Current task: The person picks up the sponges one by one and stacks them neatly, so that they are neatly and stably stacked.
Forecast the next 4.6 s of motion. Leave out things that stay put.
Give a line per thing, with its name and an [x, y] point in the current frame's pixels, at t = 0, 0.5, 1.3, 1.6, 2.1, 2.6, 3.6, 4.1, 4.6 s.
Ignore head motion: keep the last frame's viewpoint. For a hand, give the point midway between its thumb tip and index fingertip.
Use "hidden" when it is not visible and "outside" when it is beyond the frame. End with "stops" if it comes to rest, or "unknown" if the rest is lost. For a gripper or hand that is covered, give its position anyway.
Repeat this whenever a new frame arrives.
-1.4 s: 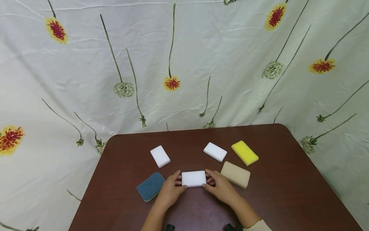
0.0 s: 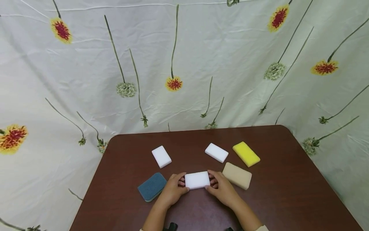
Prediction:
beige sponge: [238, 176] [238, 176] [238, 176] [238, 176] [238, 176] [236, 175] [232, 172] [224, 169] [214, 170]
right hand: [199, 178] [205, 171] [222, 168] [228, 168] [233, 171] [233, 176] [230, 172] [223, 169] [214, 171]

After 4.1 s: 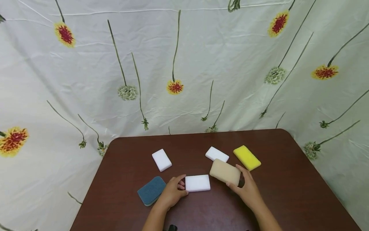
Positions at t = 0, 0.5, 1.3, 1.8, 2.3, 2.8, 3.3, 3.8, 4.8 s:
beige sponge: [225, 173] [215, 174] [204, 179] [199, 181] stops
right hand: [223, 172] [214, 174] [202, 178] [198, 179] [197, 180] [197, 180] [198, 178] [210, 170] [236, 161]

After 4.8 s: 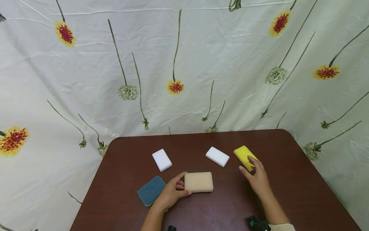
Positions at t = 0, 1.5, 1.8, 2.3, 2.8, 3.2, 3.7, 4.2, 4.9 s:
yellow sponge: [246, 157] [247, 158] [247, 158] [248, 158] [248, 158] [246, 158] [239, 160] [231, 162] [218, 169]
right hand: [236, 161] [248, 164] [247, 165] [248, 165] [249, 165] [247, 165] [241, 166] [234, 168] [221, 172]

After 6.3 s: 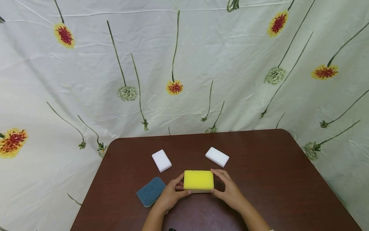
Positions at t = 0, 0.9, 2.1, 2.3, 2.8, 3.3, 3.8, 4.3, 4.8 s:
right hand: [203, 179] [202, 179] [206, 169] [209, 166] [214, 162] [219, 159] stops

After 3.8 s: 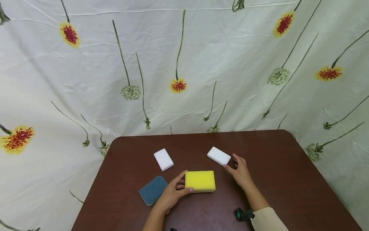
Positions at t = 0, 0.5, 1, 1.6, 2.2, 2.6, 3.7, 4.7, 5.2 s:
white rectangular sponge: [219, 157] [219, 157] [219, 157] [219, 157] [219, 156] [220, 155] [212, 163] [201, 177] [202, 178]
right hand: [222, 159] [220, 159] [220, 159] [220, 160] [220, 160] [221, 159] [215, 165] [203, 176] [203, 177]

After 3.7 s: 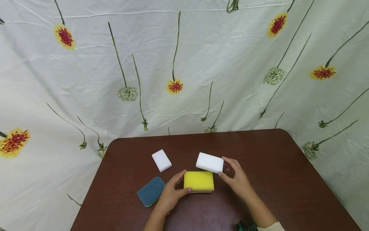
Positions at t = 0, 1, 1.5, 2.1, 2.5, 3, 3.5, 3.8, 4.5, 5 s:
white rectangular sponge: [210, 163] [199, 177] stops
left hand: [182, 177] [181, 177] [181, 178] [181, 178] [175, 177] [161, 177] [149, 181] [141, 183] [135, 191] [137, 194]
right hand: [212, 165] [201, 176] [201, 177] [199, 176] stops

